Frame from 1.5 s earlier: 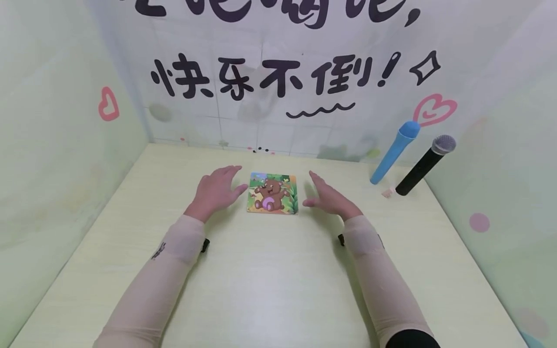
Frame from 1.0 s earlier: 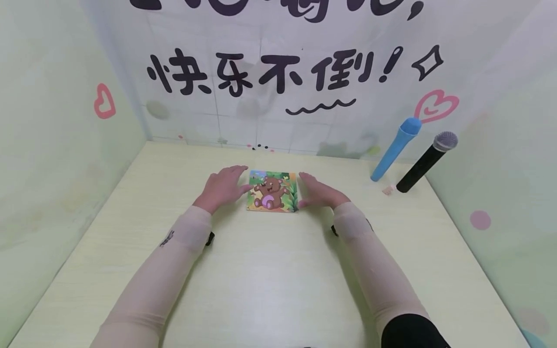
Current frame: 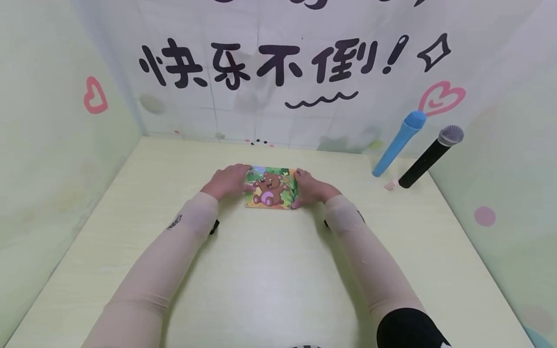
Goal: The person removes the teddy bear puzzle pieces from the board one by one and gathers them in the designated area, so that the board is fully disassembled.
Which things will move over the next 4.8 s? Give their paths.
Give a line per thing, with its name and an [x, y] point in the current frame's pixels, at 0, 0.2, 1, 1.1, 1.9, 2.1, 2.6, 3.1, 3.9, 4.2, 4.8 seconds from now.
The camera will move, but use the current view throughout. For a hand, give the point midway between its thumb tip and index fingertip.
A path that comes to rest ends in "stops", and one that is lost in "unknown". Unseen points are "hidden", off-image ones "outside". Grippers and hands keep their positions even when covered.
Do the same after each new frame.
left hand: [253, 177] [256, 176] [271, 174] [268, 174] [256, 174] stops

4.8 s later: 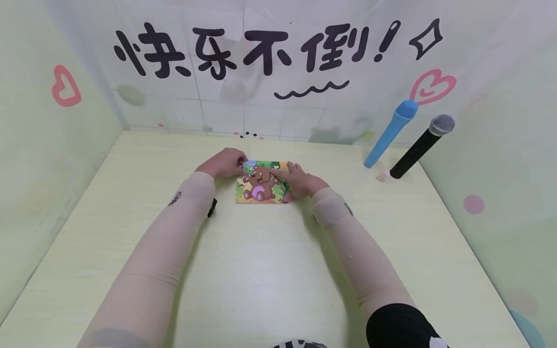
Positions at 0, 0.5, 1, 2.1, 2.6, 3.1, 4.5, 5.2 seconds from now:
blue and green corner puzzle piece: [249, 166] [249, 166] [248, 166] [249, 167] [247, 164] [238, 164] [220, 166] [212, 166]
left hand: [247, 168] [247, 168] [246, 169] [248, 168] [244, 166] [235, 166] [216, 166] [209, 166]

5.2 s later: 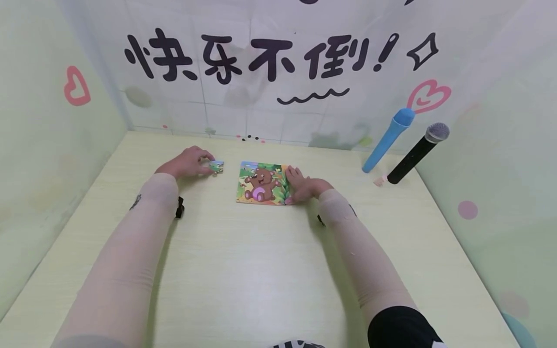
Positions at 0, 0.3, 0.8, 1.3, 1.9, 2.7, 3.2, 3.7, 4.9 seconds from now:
left hand: [213, 167] [211, 167] [209, 167] [209, 166] [221, 160] [255, 170] [256, 172] [256, 170] [260, 170]

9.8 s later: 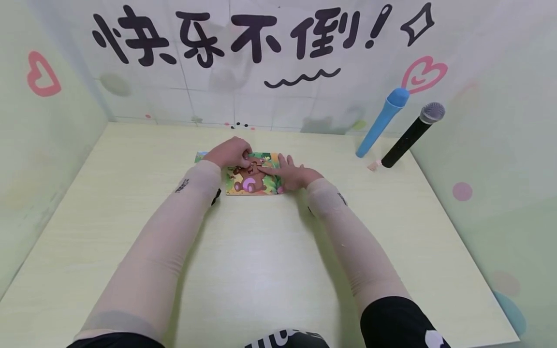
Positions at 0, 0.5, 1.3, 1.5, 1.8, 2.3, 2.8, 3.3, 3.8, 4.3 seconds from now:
brown and green bear-head puzzle piece: [255, 159] [248, 154] [218, 152] [212, 151] [203, 150] [180, 149] [177, 156] stops
left hand: [248, 162] [245, 155] [214, 152] [208, 153] [199, 151] [177, 152] [171, 157] [172, 159] [170, 156] [168, 155]

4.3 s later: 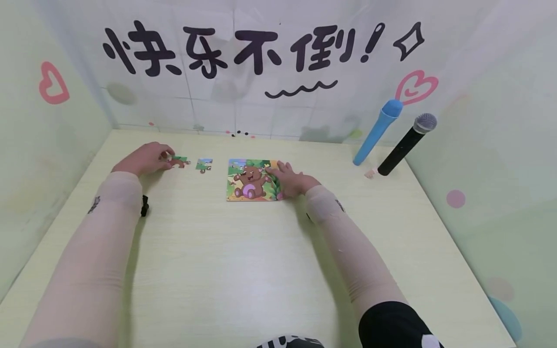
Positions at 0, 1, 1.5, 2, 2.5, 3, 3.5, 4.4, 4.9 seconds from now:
left hand: [171, 161] [193, 156] [232, 160] [252, 173] [260, 173] [259, 174] [259, 174] [265, 164] [262, 165]

